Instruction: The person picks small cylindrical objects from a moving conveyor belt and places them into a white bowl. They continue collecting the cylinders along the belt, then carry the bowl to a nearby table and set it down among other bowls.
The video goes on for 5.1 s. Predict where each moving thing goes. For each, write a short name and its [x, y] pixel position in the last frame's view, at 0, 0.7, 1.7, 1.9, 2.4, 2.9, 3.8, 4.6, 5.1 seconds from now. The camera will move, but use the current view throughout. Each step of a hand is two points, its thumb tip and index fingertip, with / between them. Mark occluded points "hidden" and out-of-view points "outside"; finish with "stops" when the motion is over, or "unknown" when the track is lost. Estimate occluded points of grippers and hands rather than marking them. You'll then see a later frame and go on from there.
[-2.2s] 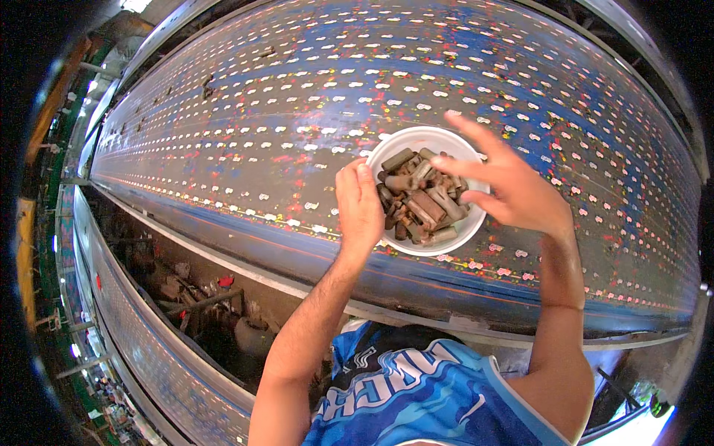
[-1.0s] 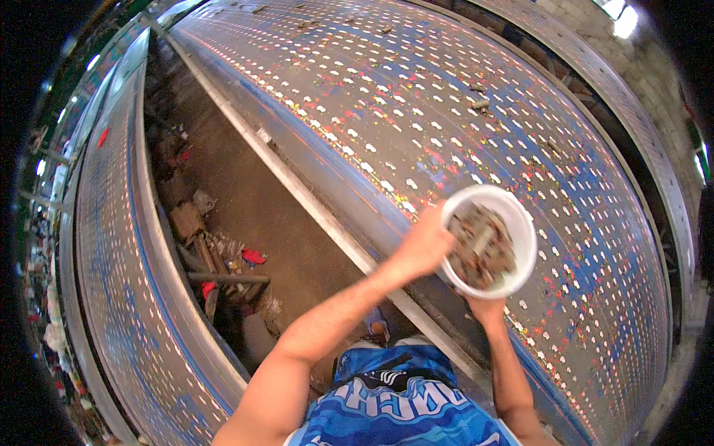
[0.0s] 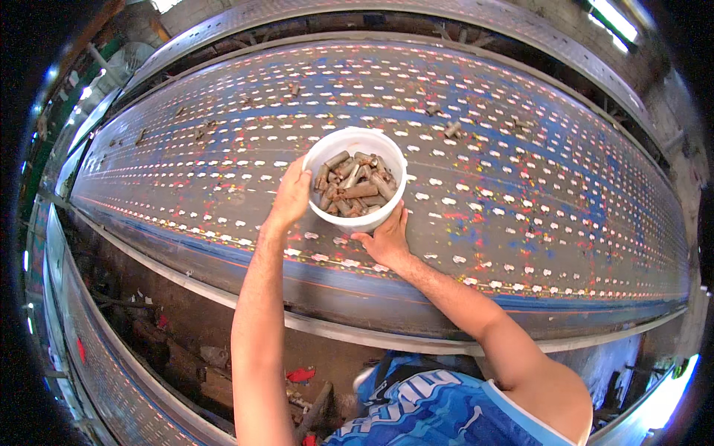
white plastic bucket: [355, 180] [355, 176] [340, 183] [338, 186] [336, 187] [343, 178] stops
bunch of rusty metal cylinders: [519, 125] [519, 125] [519, 125] [529, 132] [422, 120] [443, 148] [436, 155] [388, 117] hidden
left hand: [305, 170]/[309, 153] [314, 173]/[311, 147] [293, 177]/[303, 167] [292, 178]/[302, 170] [290, 180]/[299, 173] [296, 173]/[307, 167] [302, 169]/[311, 165] [304, 168]/[314, 162] [302, 175]/[309, 157]
right hand: [354, 235]/[395, 199] [364, 226]/[403, 207] [520, 145]/[523, 135] [520, 128]/[533, 126] [408, 117]/[409, 118] [443, 168]/[445, 153] [420, 172]/[431, 148] [377, 144]/[372, 114] [444, 210]/[448, 191]

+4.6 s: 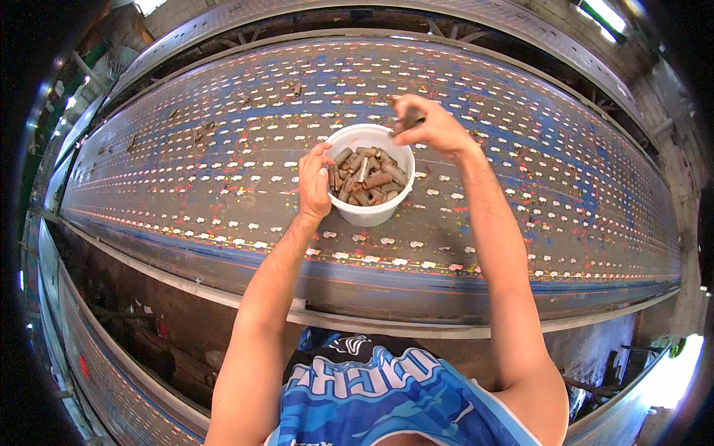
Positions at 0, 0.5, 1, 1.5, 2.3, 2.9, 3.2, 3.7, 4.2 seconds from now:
white plastic bucket: [367, 174] [364, 175] [370, 173] [390, 172] [374, 194] [209, 189] [145, 188] [140, 207] [135, 212]
left hand: [325, 169]/[332, 162] [321, 176]/[327, 158] [331, 170]/[338, 154] [355, 184]/[332, 154] [339, 205]/[328, 181] [178, 202]/[180, 189] [121, 186]/[126, 192] [116, 189]/[120, 192] [112, 191]/[115, 199]
right hand: [397, 145]/[391, 116] [450, 204]/[452, 185] [422, 150]/[434, 122] [425, 186]/[442, 160] [418, 201]/[413, 188] [237, 202]/[246, 190] [171, 184]/[168, 181] [213, 144]/[216, 138] [292, 81]/[310, 80]

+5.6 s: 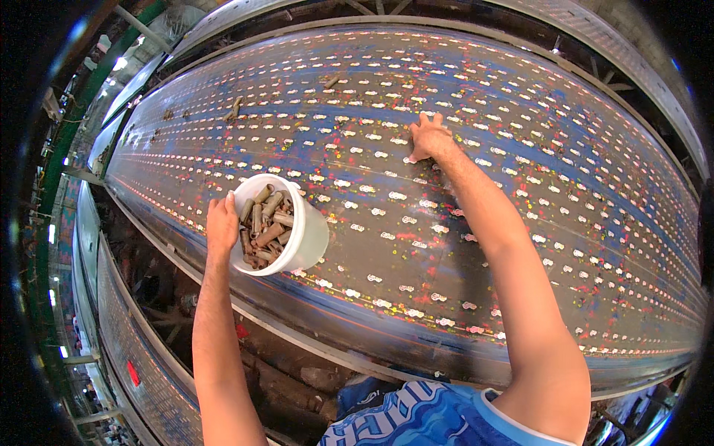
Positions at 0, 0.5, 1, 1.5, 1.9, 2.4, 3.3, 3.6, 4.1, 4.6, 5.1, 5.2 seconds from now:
white plastic bucket: [277, 225] [280, 221] [288, 214] [295, 216] [290, 219] [285, 219] [299, 221] [294, 225] [207, 161] [197, 176] stops
bunch of rusty metal cylinders: [422, 139] [425, 139] [430, 177] [435, 169] [401, 167] [221, 227] hidden hidden hidden hidden hidden hidden
bunch of rusty metal cylinders: [331, 81] [331, 81] [331, 81] [331, 81] [331, 81] [331, 81] [331, 81] [331, 81] [331, 81] [337, 80] [234, 112] [233, 113]
left hand: [229, 194]/[230, 204] [233, 192]/[236, 200] [243, 184]/[251, 190] [249, 182]/[257, 191] [244, 187]/[255, 198] [221, 191]/[247, 196] [271, 203]/[277, 193] [268, 210]/[275, 200] [186, 173]/[187, 168] [168, 192]/[171, 191] stops
right hand: [411, 161]/[412, 131] [430, 155]/[427, 138] [436, 187]/[441, 177] [446, 170]/[457, 162] [405, 156]/[417, 157] [257, 221]/[253, 200] [327, 236]/[351, 212] [308, 250]/[345, 213] [223, 159]/[233, 134] [330, 79]/[344, 73] [233, 114]/[243, 100] [233, 120]/[241, 106]

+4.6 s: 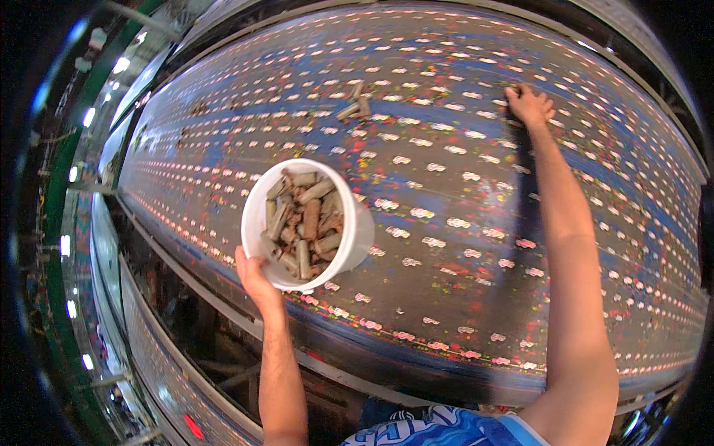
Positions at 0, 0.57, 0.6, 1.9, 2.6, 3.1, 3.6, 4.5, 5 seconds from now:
white plastic bucket: [306, 225] [306, 231] [304, 231] [308, 227] [351, 204] [335, 210] [234, 214] [147, 195] [148, 202]
bunch of rusty metal cylinders: [517, 94] [345, 112] [343, 113] [279, 241] hidden hidden hidden hidden hidden
left hand: [254, 261]/[256, 255] [260, 264]/[261, 254] [260, 264]/[261, 254] [287, 235]/[285, 231] [333, 226]/[319, 208] [308, 229]/[301, 207] [202, 228]/[206, 208] [133, 198]/[138, 193] [132, 185]/[137, 186]
right hand: [498, 87]/[510, 82] [335, 113]/[343, 91] [335, 123]/[340, 100] [314, 248]/[306, 208] [359, 257]/[384, 229] [341, 263]/[382, 236] [260, 256]/[275, 240] [150, 224]/[152, 213] [226, 129]/[233, 124]

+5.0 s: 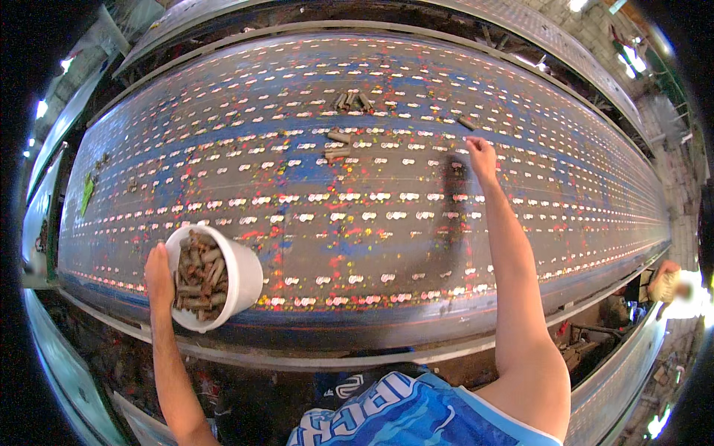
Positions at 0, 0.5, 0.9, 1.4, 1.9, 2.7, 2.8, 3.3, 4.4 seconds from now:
white plastic bucket: [212, 279] [204, 296] [209, 277] [207, 280] [218, 269] [209, 277] [209, 277] [208, 281] [215, 267]
bunch of rusty metal cylinders: [353, 103] [353, 103] [346, 98] [329, 136] [289, 276] [150, 308] hidden hidden hidden
bunch of rusty metal cylinders: hidden hidden hidden hidden [252, 217] [252, 217] [260, 209] [285, 185] [243, 253]
left hand: [158, 247]/[164, 251] [157, 259]/[160, 265] [160, 256]/[163, 262] [161, 252]/[165, 258] [171, 238]/[179, 242] [153, 246]/[175, 240] [151, 248]/[172, 243] [148, 255]/[170, 249] [153, 242]/[184, 240]
right hand: [463, 141]/[464, 137] [387, 93]/[389, 85] [322, 113]/[342, 88] [324, 136]/[330, 124] [295, 258]/[288, 245] [186, 284]/[178, 250] [224, 222]/[225, 190] [271, 199]/[283, 180] [257, 275]/[229, 265]

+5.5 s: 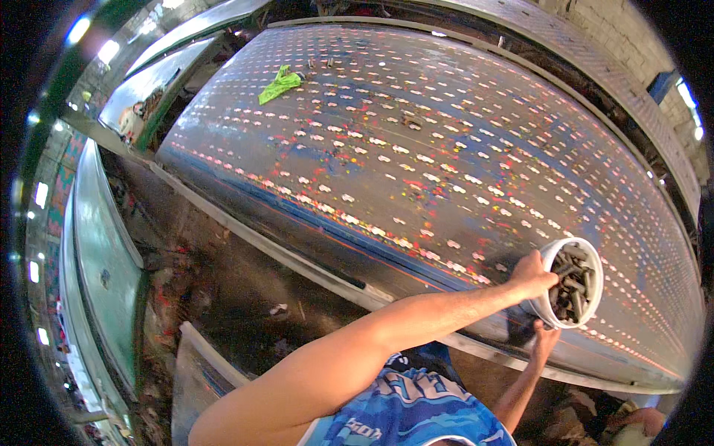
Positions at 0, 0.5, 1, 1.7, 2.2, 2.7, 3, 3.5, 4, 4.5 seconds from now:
white plastic bucket: [567, 283] [512, 252] [269, 140] [210, 151] [204, 157] [202, 162] [201, 163] [206, 150] [197, 143] [191, 140]
bunch of rusty metal cylinders: [411, 124] [411, 124] [411, 124] [408, 124] [368, 81] [321, 69] [305, 74] [296, 101] [226, 113] hidden
bright green cloth: [280, 85] [280, 85] [280, 85] [280, 85] [280, 85] [280, 85] [280, 85] [281, 95] [237, 91] [237, 91]
left hand: [551, 276]/[539, 264] [483, 239]/[478, 229] [239, 148]/[244, 146] [181, 138]/[188, 145] [175, 139]/[183, 148] [175, 141]/[183, 153] [175, 142]/[182, 150] [184, 136]/[190, 144] [186, 132]/[192, 129] [191, 135]/[193, 125]
right hand: [536, 320]/[554, 312] [492, 298]/[515, 291] [270, 180]/[289, 152] [409, 132]/[414, 118] [361, 83]/[372, 78] [316, 73]/[326, 62] [298, 80]/[311, 73] [297, 109]/[303, 97] [230, 117]/[237, 106] [211, 105]/[214, 96]

